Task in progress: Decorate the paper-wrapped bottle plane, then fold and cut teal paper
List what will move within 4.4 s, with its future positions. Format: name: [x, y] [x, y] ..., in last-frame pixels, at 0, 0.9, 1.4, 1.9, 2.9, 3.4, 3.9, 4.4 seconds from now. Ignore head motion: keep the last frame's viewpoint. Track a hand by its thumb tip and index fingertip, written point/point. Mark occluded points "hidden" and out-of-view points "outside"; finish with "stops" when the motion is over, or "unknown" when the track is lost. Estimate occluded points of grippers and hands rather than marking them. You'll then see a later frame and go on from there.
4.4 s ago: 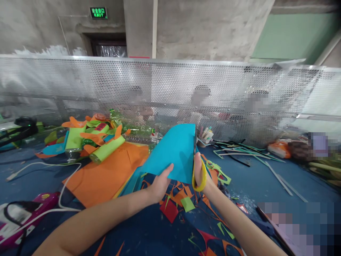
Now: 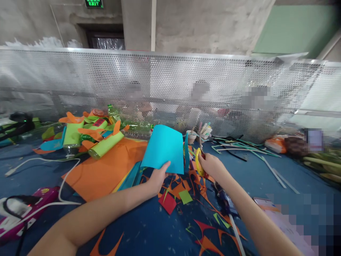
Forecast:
teal paper sheet: [164, 149] [172, 155] [172, 158] [167, 169] [160, 185] [159, 182] [160, 180] [162, 180]
scissors with yellow and red handles: [200, 154] [195, 169] [199, 171] stops
left hand: [171, 161]/[172, 162] [179, 171]/[175, 166] [183, 180]/[177, 161] [188, 216]/[194, 205] [145, 211]/[148, 211] [133, 195]/[135, 193] [135, 188]/[137, 176] [133, 189]/[140, 182]
right hand: [197, 154]/[201, 162] [194, 159]/[195, 161] [203, 144]/[194, 146] [186, 163]/[188, 153] [175, 224]/[170, 207] [182, 201]/[183, 202] [181, 190]/[189, 187] [180, 190]/[189, 185]

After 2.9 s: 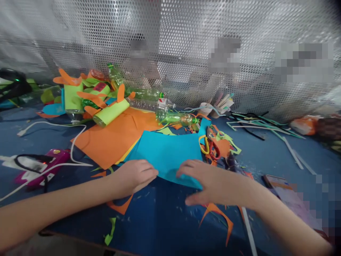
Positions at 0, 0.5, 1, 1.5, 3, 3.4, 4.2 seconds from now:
left hand: [154, 178]/[157, 178] [142, 163]/[143, 162] [143, 157]/[145, 146] [141, 158]/[148, 152] [154, 190]/[165, 171] [154, 191]/[165, 171] [150, 175]/[153, 171]
right hand: [185, 193]/[179, 177] [192, 173]/[191, 173] [190, 163]/[199, 160] [189, 162]/[199, 158] [177, 182]/[168, 171] [176, 182]/[169, 171] [194, 174]/[199, 183]

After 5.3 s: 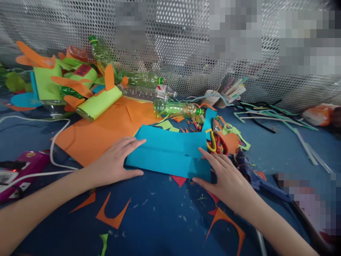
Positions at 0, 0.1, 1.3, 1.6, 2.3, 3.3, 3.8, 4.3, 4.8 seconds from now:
teal paper sheet: [170, 152] [170, 152] [173, 154] [172, 154] [173, 149] [181, 158] [158, 166] [182, 113] [169, 186]
left hand: [142, 170]/[145, 141] [141, 170]/[146, 142] [143, 166]/[149, 156] [142, 161]/[142, 136] [142, 165]/[150, 158] [145, 188]/[170, 183] unknown
right hand: [194, 177]/[198, 149] [196, 176]/[199, 155] [201, 174]/[207, 176] [204, 168]/[207, 159] [201, 174]/[192, 168] [211, 174]/[200, 167] [221, 157]/[213, 154] [244, 156]/[238, 166] [229, 158]/[204, 171]

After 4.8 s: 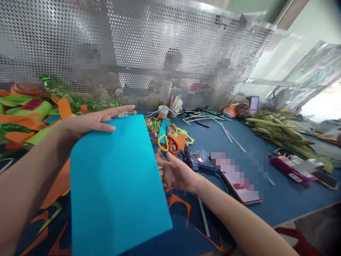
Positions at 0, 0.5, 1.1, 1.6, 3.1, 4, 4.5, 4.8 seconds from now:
teal paper sheet: [117, 183] [129, 183] [137, 166] [151, 142] [131, 123] [115, 113] [115, 114] [113, 109]
scissors with yellow and red handles: [167, 142] [167, 142] [167, 142] hidden [165, 139] [148, 155] [148, 159] [149, 159]
left hand: [119, 122]/[131, 109] [128, 131]/[141, 121] [126, 126]/[134, 123] [134, 136]/[139, 134] [136, 138]/[133, 130] [125, 126]/[125, 125] [135, 131]/[140, 144] [136, 133]/[142, 147]
right hand: [164, 152]/[148, 166] [161, 156]/[156, 163] [162, 153]/[163, 150] [168, 146]/[170, 142] [164, 145]/[167, 138] [151, 149]/[145, 165] [147, 166]/[152, 179] [147, 167]/[149, 177]

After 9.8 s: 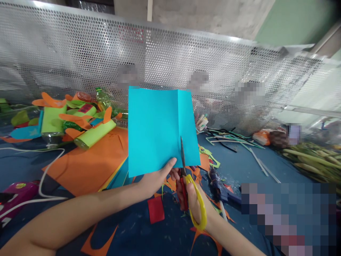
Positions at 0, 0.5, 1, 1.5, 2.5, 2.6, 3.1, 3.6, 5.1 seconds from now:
teal paper sheet: [162, 131] [162, 131] [159, 132] [161, 132] [167, 135] [167, 136] [165, 134] [167, 137] [166, 138]
scissors with yellow and red handles: [186, 176] [186, 176] [187, 175] [188, 174] [192, 173] stops
left hand: [176, 162]/[177, 176] [178, 159]/[176, 177] [177, 158]/[176, 176] [178, 158]/[177, 179] [184, 165]/[183, 185] stops
right hand: [184, 182]/[182, 199] [183, 181]/[178, 193] [184, 180]/[180, 192] [187, 179]/[177, 193] [189, 177]/[181, 185] [189, 177]/[180, 184] [191, 176]/[180, 186] [191, 178]/[183, 187] [192, 177]/[185, 191]

